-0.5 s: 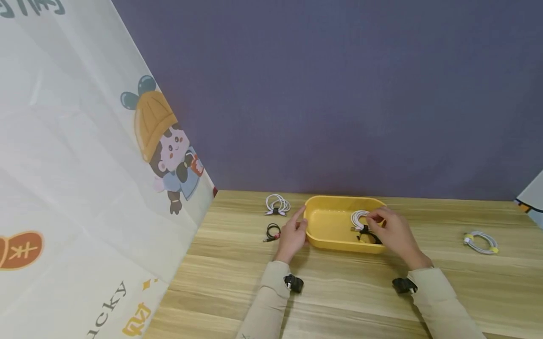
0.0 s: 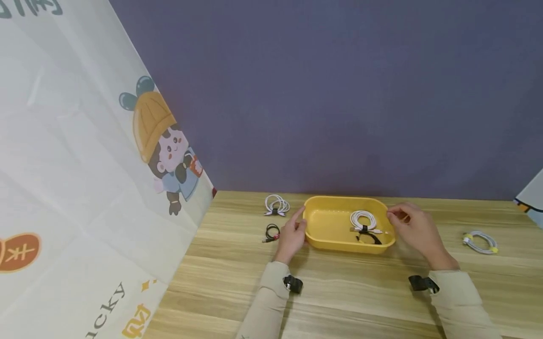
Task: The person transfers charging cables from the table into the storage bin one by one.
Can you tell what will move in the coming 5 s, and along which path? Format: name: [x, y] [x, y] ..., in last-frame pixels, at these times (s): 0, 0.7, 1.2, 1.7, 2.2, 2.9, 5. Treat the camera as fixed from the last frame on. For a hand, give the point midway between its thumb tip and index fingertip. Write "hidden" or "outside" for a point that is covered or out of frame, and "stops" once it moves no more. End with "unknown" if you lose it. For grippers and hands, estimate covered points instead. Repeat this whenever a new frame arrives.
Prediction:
gray coiled cable with yellow ties: [480, 243] [480, 243] [480, 243] [480, 243] [480, 243] [469, 241] hidden
right hand: [391, 215] [426, 215] [452, 219] [476, 227] [481, 235] [478, 241] unknown

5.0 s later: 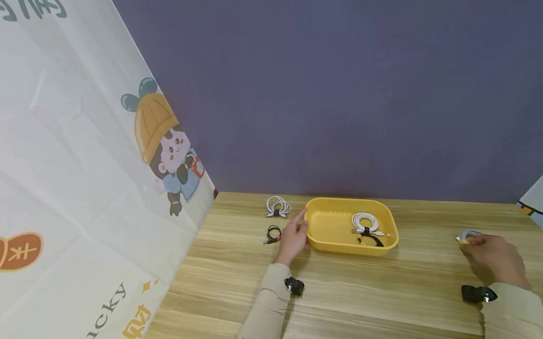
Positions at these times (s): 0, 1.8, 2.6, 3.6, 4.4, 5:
gray coiled cable with yellow ties: hidden [463, 231] [457, 228] [449, 226] [442, 224] [433, 222]

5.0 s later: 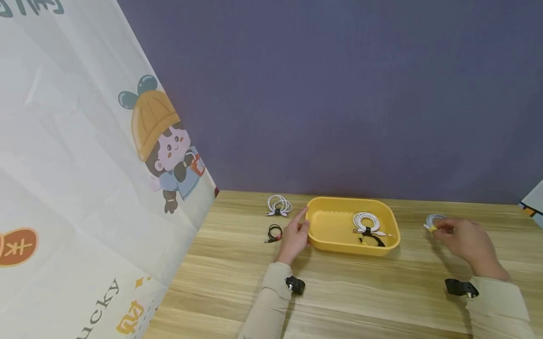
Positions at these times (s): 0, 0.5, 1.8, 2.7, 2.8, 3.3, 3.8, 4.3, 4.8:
gray coiled cable with yellow ties: [436, 222] [431, 220] [416, 216] [403, 216] [402, 216] [397, 216] [392, 217] [385, 221] [380, 223]
right hand: [442, 230] [435, 229] [419, 225] [406, 226] [405, 226] [401, 226] [396, 228] [389, 233] [384, 234]

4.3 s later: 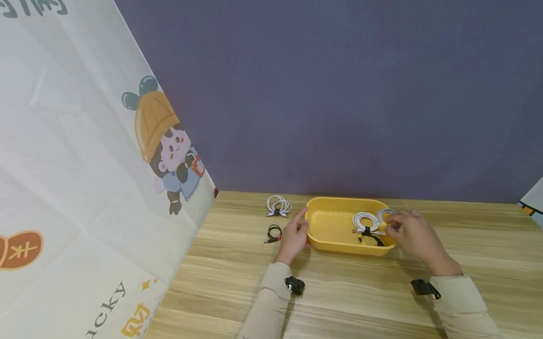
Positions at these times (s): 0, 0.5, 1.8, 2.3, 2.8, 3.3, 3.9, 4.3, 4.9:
gray coiled cable with yellow ties: [386, 217] [381, 219] [367, 225] [362, 228] [359, 228] [355, 230] [347, 233] [345, 234] [347, 229]
right hand: [390, 228] [385, 229] [369, 238] [364, 240] [362, 240] [358, 241] [352, 241] [350, 241] [352, 237]

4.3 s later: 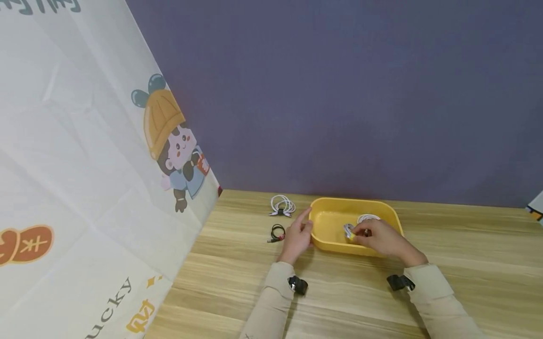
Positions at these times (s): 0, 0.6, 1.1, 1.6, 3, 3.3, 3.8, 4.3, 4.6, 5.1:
left hand: [315, 215] [317, 211] [319, 211] [317, 212] [321, 206] [321, 206] [317, 211] [317, 211] [309, 209] [286, 215]
right hand: [356, 240] [357, 235] [356, 237] [356, 240] [402, 204] [403, 205] [403, 213] [403, 215] [403, 214] [405, 208]

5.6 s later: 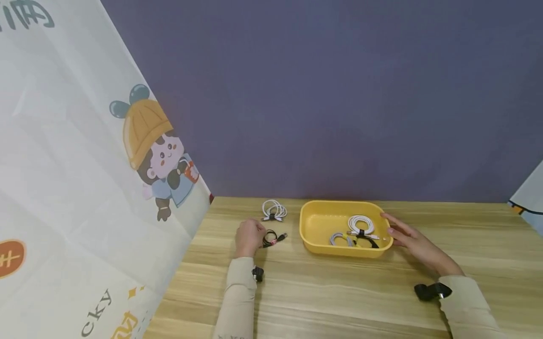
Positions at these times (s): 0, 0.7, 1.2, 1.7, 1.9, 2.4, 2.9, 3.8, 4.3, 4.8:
black coiled cable with pink tie: [271, 238] [267, 244] [266, 247] [267, 247] [267, 246] [268, 244] [271, 236] [269, 224] stops
left hand: [266, 234] [258, 245] [258, 247] [258, 249] [258, 250] [256, 247] [262, 237] [261, 221] [264, 219] [266, 218]
right hand: [390, 222] [388, 239] stops

